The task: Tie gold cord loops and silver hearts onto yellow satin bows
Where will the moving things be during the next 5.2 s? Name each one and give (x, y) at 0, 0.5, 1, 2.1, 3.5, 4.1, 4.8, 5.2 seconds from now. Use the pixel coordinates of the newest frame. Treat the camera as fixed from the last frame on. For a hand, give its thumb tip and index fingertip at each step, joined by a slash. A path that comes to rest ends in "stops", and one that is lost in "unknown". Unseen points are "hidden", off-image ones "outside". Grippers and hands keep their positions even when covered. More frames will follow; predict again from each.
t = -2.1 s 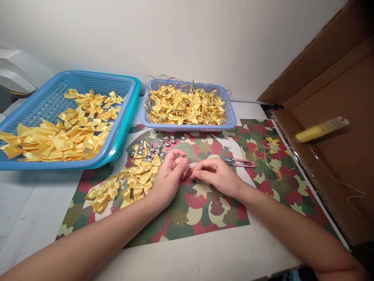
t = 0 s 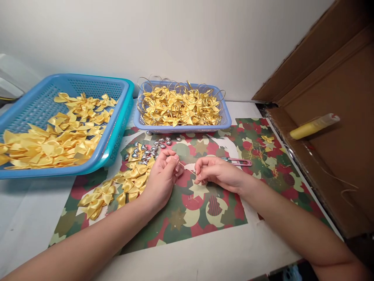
thin gold thread with needle: (189, 170) (191, 171) (196, 172) (193, 171) (193, 174) (193, 168) (191, 161) (194, 163)
pink thread snips: (237, 162) (237, 162) (237, 162) (237, 162) (237, 162) (228, 162) (206, 155) (205, 160)
left hand: (182, 155)/(174, 156) (181, 154)/(173, 155) (193, 177)/(194, 171) (191, 171)/(195, 166) (184, 165)/(177, 184) (186, 161)/(185, 176) (187, 165)/(192, 174) (190, 166)/(193, 176)
right hand: (198, 179)/(199, 175) (200, 180)/(199, 175) (199, 177)/(199, 172) (197, 176)/(199, 172) (202, 177)/(203, 173) (232, 170)/(236, 162) (207, 149)/(207, 165) (203, 152)/(207, 174)

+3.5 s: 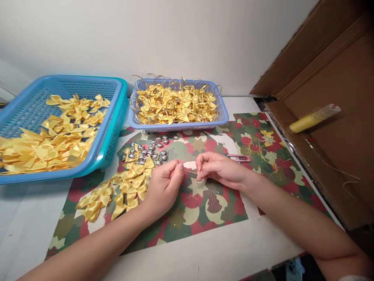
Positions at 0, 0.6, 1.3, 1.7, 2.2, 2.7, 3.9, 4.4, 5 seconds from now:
thin gold thread with needle: (191, 172) (190, 166) (188, 159) (191, 161) (192, 160) (192, 161) (227, 234) (199, 207) (213, 166)
pink thread snips: (236, 158) (226, 159) (202, 152) (202, 158) (200, 156) (200, 158) (203, 154) stops
left hand: (181, 164)/(174, 183) (183, 159)/(183, 175) (183, 163)/(189, 172) (187, 164)/(191, 174) (188, 164)/(190, 175) (189, 164)/(192, 174) (222, 244)/(217, 245) (224, 261)/(216, 266) (194, 213)/(198, 197)
right hand: (199, 175)/(201, 170) (231, 166)/(235, 158) (204, 146)/(204, 162) (199, 149)/(205, 171) (198, 150)/(210, 168) (199, 151)/(208, 171) (185, 176)/(193, 191) (195, 157)/(195, 171) (232, 126)/(221, 128)

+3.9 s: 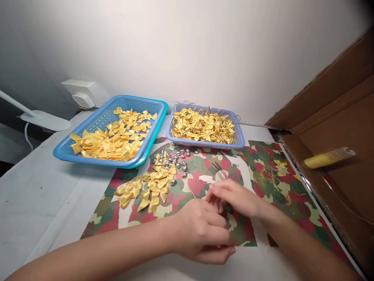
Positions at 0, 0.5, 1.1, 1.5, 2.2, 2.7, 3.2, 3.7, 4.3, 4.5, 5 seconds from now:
thin gold thread with needle: (238, 245) (213, 215) (231, 181) (213, 214) stops
left hand: (234, 253)/(227, 254) (230, 280)/outside (209, 220)/(213, 206) (171, 169)/(168, 177) (208, 180)/(194, 177) (204, 180)/(203, 169) (203, 182)/(205, 170) (204, 183)/(204, 173) (204, 184)/(204, 173) (204, 184)/(205, 174) (204, 187)/(206, 176)
right hand: (205, 185)/(208, 201) (218, 169)/(216, 181) (250, 151)/(241, 151) (237, 160)/(237, 168) (211, 178)/(209, 180) (209, 186)/(207, 189) (211, 187)/(208, 192) (212, 187)/(211, 194) (212, 187)/(213, 195) (213, 187)/(213, 195) (211, 189)/(210, 195)

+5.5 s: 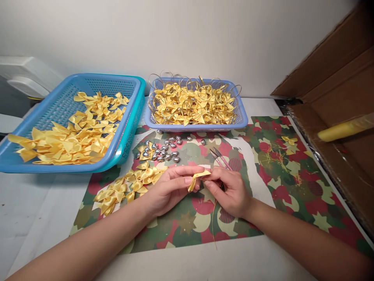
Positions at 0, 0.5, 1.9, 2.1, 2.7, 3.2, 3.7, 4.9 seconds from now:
left hand: (195, 182)/(202, 171) (197, 182)/(200, 166) (198, 184)/(203, 169) (198, 184)/(203, 169) (196, 184)/(203, 169) (198, 186)/(203, 170) (201, 179)/(202, 165) (205, 179)/(209, 169)
right hand: (207, 181)/(206, 188) (206, 181)/(204, 188) (206, 181)/(203, 190) (205, 182)/(202, 190) (204, 182)/(202, 188) (204, 181)/(204, 190) (203, 175)/(198, 182) (204, 175)/(199, 178)

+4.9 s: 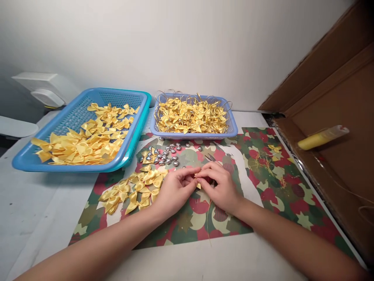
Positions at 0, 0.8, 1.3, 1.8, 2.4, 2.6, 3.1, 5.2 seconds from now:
thin gold thread with needle: (209, 216) hidden hidden (257, 201) (201, 181) (198, 182) (199, 184) (225, 189)
yellow satin bow: (198, 182) (201, 183) (197, 185) (195, 179) (195, 179) (195, 179) hidden (192, 177)
silver heart charm: hidden hidden hidden (182, 168) (192, 169) (192, 169) (195, 175) (197, 187)
left hand: (201, 180)/(205, 172) (197, 184)/(204, 173) (194, 184)/(205, 178) (184, 172)/(186, 166) (195, 167)/(194, 176) (192, 165)/(192, 174) (196, 171)/(193, 181) (193, 182)/(190, 178)

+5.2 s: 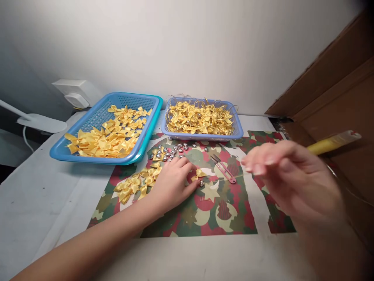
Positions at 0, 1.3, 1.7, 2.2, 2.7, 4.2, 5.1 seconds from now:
thin gold thread with needle: (228, 179) hidden (206, 181) (205, 181) (205, 182) (205, 181) (203, 177)
yellow satin bow: (198, 175) (203, 171) (203, 168) (202, 170) (202, 171) (202, 173) (198, 171)
silver heart charm: (202, 184) hidden (214, 192) (213, 192) (214, 192) (212, 194) hidden
left hand: (199, 179)/(196, 175) (204, 174)/(202, 177) (204, 171)/(199, 174) (203, 171)/(197, 176) (201, 173)/(198, 178) (197, 176)/(199, 182) (196, 174)/(197, 176)

